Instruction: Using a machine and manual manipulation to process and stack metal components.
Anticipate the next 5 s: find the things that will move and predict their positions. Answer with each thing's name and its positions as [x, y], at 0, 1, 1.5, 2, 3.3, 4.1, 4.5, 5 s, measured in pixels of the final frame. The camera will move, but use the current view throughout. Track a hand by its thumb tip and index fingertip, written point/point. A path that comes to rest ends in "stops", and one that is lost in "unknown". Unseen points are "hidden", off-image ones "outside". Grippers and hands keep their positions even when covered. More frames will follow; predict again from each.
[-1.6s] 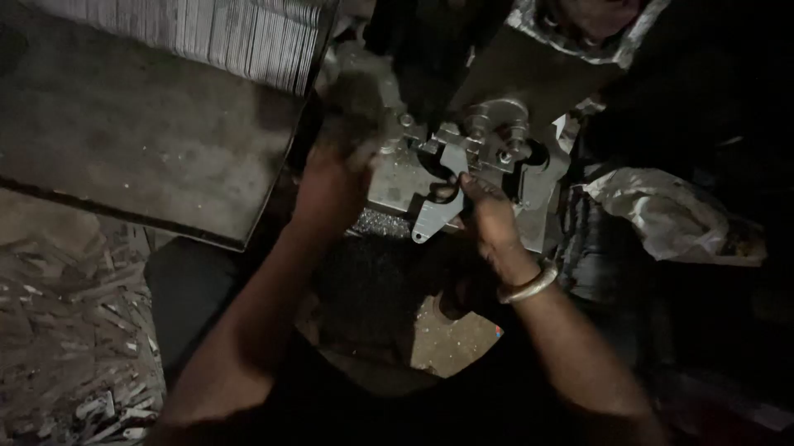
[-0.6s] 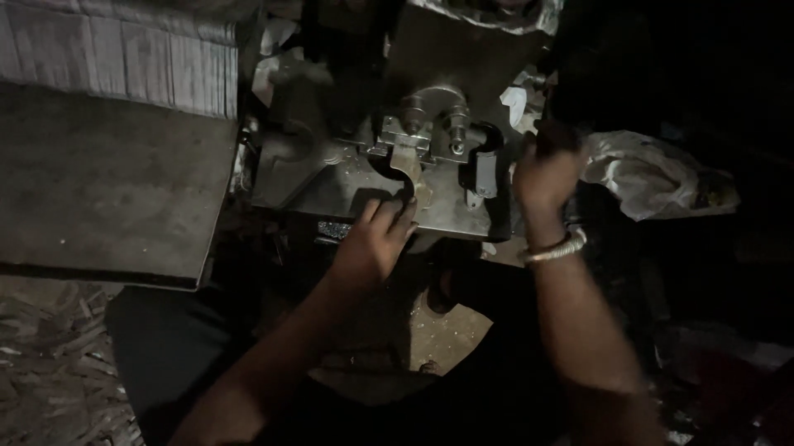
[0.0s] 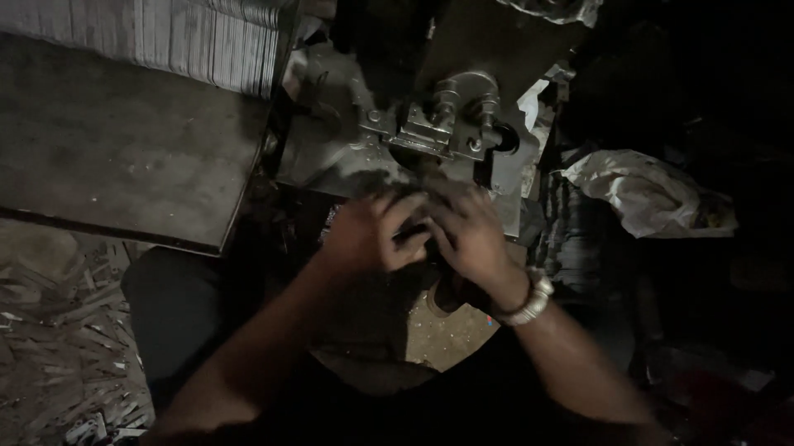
grey notched metal plate: [428, 198] [421, 191] [500, 193] [516, 161] [516, 161] hidden hidden hidden
grey notched metal plate: hidden [333, 129] [433, 179] [434, 186] [409, 188] [492, 190] [517, 157] [517, 157]
grey notched metal plate: hidden hidden hidden hidden [309, 127] [431, 175] [432, 174] [431, 164]
left hand: [425, 241]/[416, 196] [345, 177]/[341, 165] [424, 225]/[422, 197] [420, 229]/[421, 201] [321, 168]/[318, 160] [417, 219]/[419, 188] [421, 225]/[423, 192] [425, 219]/[428, 194]
right hand: [434, 221]/[428, 189] [440, 172]/[423, 183] [522, 186]/[523, 184] [544, 147]/[551, 135] [431, 164]/[417, 177] [513, 182]/[515, 179] [540, 135]/[552, 123] [435, 209]/[428, 173]

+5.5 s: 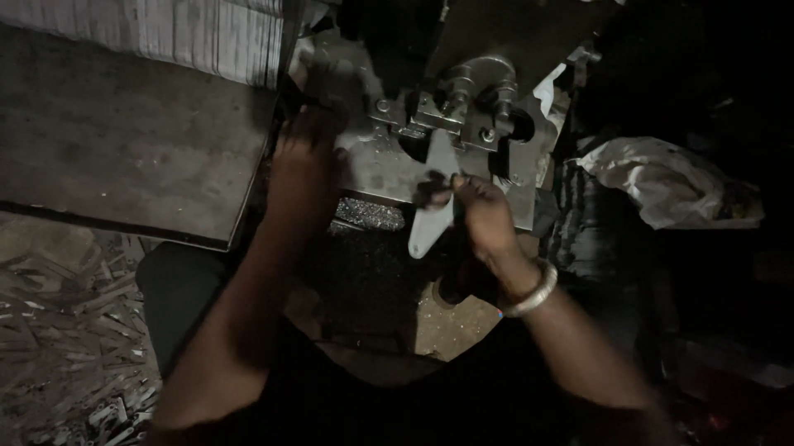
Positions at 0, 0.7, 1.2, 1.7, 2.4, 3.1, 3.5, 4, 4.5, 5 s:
grey notched metal plate: [438, 195] [435, 184] [514, 182] [542, 148] [542, 148] [542, 148] [542, 148] hidden hidden hidden
grey notched metal plate: hidden [350, 111] [454, 166] [458, 159] [431, 198] [440, 183] [433, 185] [536, 161] [533, 140] [533, 140]
grey notched metal plate: hidden hidden hidden hidden hidden [349, 114] [415, 172] [449, 159] [451, 160] [428, 191]
left hand: [348, 154]/[340, 119] [353, 165]/[342, 163] [437, 216]/[439, 189] [440, 211]/[444, 183] [425, 228]/[427, 187] [350, 159]/[349, 143] [390, 216]/[397, 190] [437, 209]/[441, 177] [439, 212]/[442, 180] [435, 216]/[441, 177]
right hand: [453, 177]/[439, 189] [452, 161]/[436, 171] [532, 181]/[528, 182] [572, 131]/[582, 114] [441, 214]/[436, 194] [458, 161]/[444, 171] [448, 164]/[435, 171] [559, 146]/[564, 146] [518, 167]/[514, 146] [444, 208]/[440, 179]

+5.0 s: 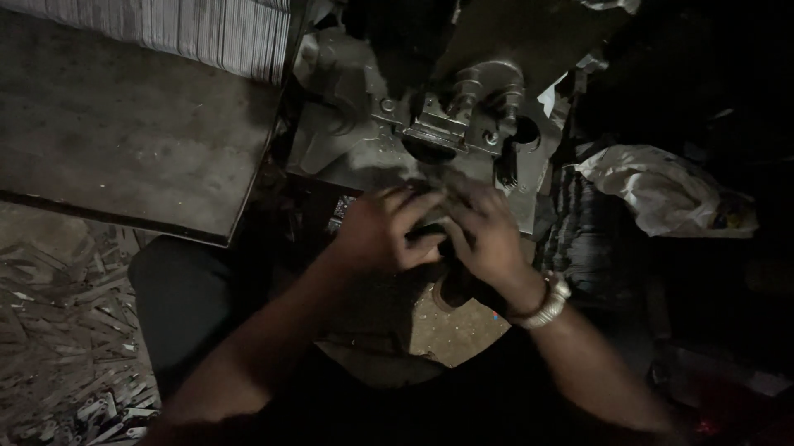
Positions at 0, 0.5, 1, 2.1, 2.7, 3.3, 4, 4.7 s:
grey notched metal plate: [432, 201] [430, 189] [429, 180] [540, 152] [540, 152] [540, 152] [540, 152] hidden
grey notched metal plate: hidden [332, 115] [339, 122] [455, 170] [441, 199] [436, 186] [474, 192] [548, 148]
notched metal plate with rusty side: hidden hidden hidden hidden hidden [339, 117] [436, 169] [453, 165]
left hand: [438, 226]/[445, 187] [342, 168]/[338, 157] [353, 176]/[357, 158] [436, 224]/[446, 204] [439, 241]/[439, 193] [339, 161]/[341, 144] [421, 217]/[432, 193] [440, 216]/[446, 187]
right hand: [447, 219]/[443, 189] [447, 163]/[434, 174] [445, 158]/[428, 169] [588, 128]/[585, 138] [446, 227]/[442, 207] [452, 159]/[440, 169] [495, 190]/[488, 188] [580, 134]/[588, 131]

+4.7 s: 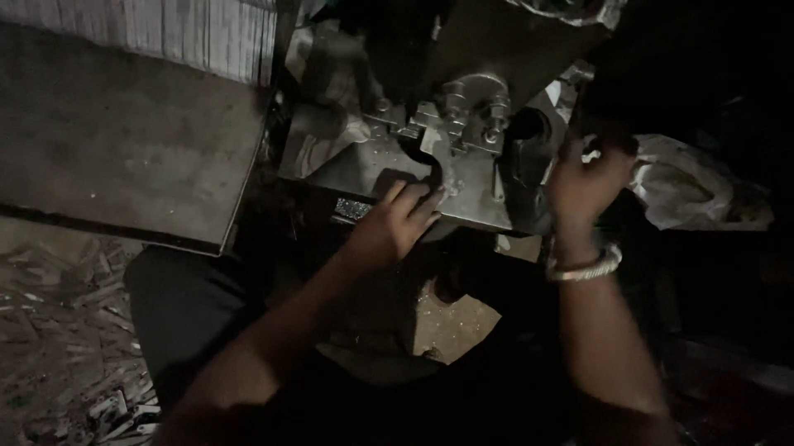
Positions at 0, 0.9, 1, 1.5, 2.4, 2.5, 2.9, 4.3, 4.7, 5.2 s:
notched metal plate with rusty side: [444, 170] [429, 191] [427, 188] [423, 185] [542, 151] [542, 151] [542, 151] [542, 151] hidden hidden
notched metal plate with rusty side: hidden hidden [329, 119] [352, 145] [446, 165] [446, 166] [444, 155] [436, 182] [549, 150] [572, 148]
left hand: [433, 221]/[438, 192] [337, 172]/[331, 155] [327, 175]/[331, 158] [349, 189]/[350, 161] [437, 219]/[440, 191] [437, 218]/[441, 187] [438, 213]/[444, 185] [346, 159]/[334, 146] [390, 210]/[396, 177] [559, 207]/[549, 157]
right hand: [573, 136]/[580, 132] [446, 172]/[433, 186] [444, 163]/[433, 176] [437, 160]/[423, 170] [574, 127]/[578, 121] [583, 144]/[589, 125] [460, 206]/[449, 167] [459, 168]/[450, 172] [566, 145]/[565, 141] [592, 145]/[571, 161]

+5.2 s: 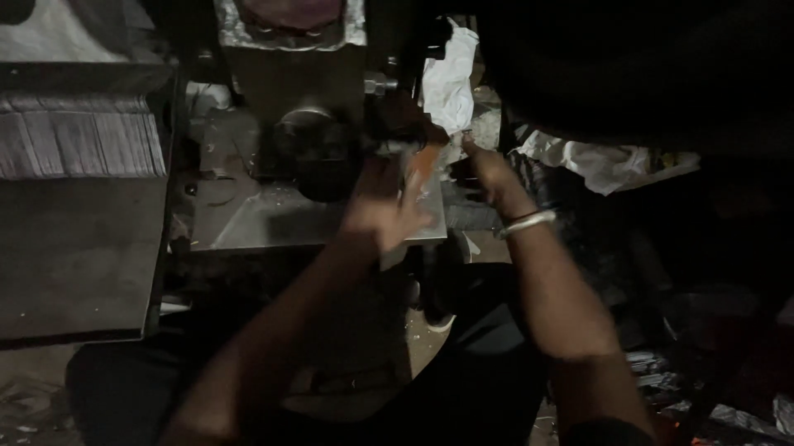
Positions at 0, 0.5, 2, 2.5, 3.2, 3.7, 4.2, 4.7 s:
stack of notched metal plates: [429, 161] [430, 180] [431, 151] [438, 148] [408, 164] [413, 172] stops
left hand: [432, 206]/[413, 163] [459, 175]/[450, 128] [442, 168]/[422, 114] [437, 151]/[415, 109] [405, 156]/[387, 130] [412, 171]/[397, 136] [410, 154]/[399, 137] [412, 159]/[405, 141]
right hand: [466, 137]/[461, 154] [465, 130]/[434, 144] [451, 121]/[449, 109] [438, 124]/[438, 105] [405, 151]/[414, 124] [407, 155]/[426, 135] [402, 159]/[411, 140] [411, 155]/[417, 138]

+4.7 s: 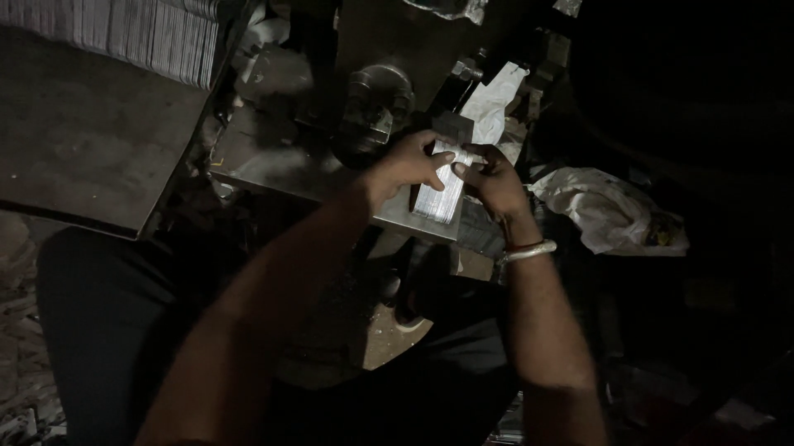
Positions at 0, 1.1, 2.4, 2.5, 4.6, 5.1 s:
stack of notched metal plates: [443, 181] [447, 184] [449, 211] [447, 212] outside outside
left hand: [453, 168]/[451, 147] [407, 270]/[409, 230] [327, 303]/[342, 292] [333, 302]/[341, 288] unknown
right hand: [455, 164]/[463, 147] [441, 162]/[480, 179] [446, 184]/[449, 171] [451, 194]/[449, 178] outside outside

